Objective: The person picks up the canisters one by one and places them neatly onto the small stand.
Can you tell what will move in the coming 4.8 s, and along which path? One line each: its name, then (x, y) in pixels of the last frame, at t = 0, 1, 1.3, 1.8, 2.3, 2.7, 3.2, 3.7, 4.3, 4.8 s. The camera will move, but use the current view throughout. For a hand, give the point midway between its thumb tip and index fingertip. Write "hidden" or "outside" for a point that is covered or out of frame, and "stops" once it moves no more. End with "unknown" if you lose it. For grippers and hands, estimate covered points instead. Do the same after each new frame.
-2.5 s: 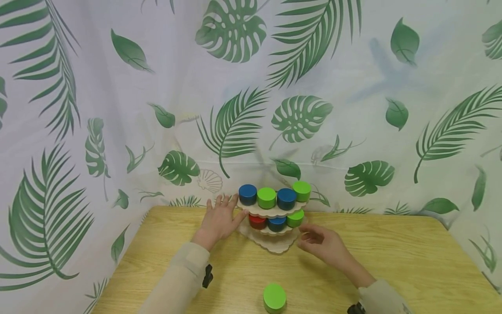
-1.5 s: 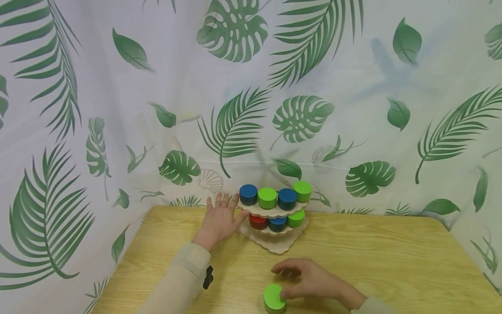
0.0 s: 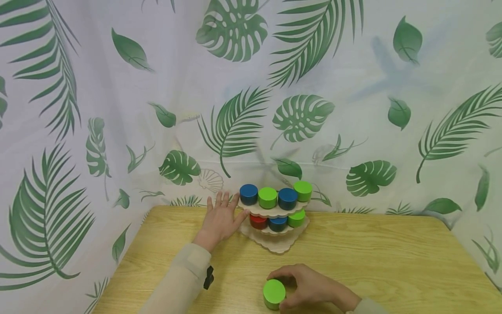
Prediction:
green canister: (274, 294) (263, 256) (263, 254) (263, 250) (262, 248) (262, 245) (264, 243) (262, 240) (259, 239) (256, 236)
right hand: (278, 280) (269, 246) (267, 244) (268, 240) (269, 239) stops

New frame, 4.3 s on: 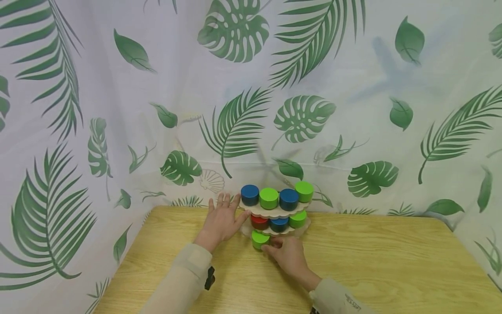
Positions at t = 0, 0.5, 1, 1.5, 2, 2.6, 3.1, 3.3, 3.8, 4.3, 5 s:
red canister: hidden hidden hidden hidden hidden hidden hidden hidden hidden (304, 305) (291, 260)
right hand: (271, 238) (272, 237) (276, 241) (288, 259) (302, 284) (315, 306) (315, 310) (315, 310) (310, 312) (308, 290) (296, 250)

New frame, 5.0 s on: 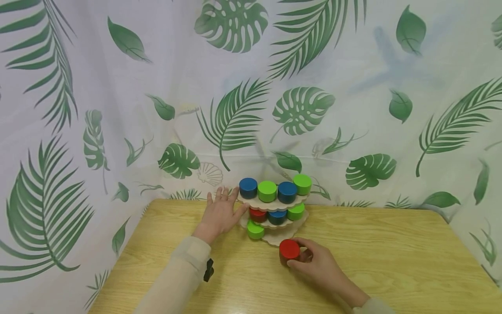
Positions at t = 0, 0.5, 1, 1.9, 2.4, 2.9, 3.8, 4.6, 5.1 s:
red canister: (289, 252) (284, 241) (280, 236) stops
right hand: (294, 243) (287, 233) (284, 228) (282, 228) (285, 228) (289, 249) (277, 300) (272, 307) (274, 301)

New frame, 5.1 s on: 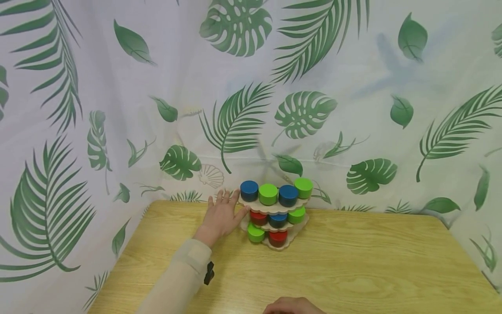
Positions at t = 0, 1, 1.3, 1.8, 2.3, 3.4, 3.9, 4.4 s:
orange canister: hidden (287, 290) (294, 276) (301, 256) (302, 241) (298, 233) stops
right hand: (274, 305) (292, 274) (299, 262) (306, 245) (306, 232) (303, 224) stops

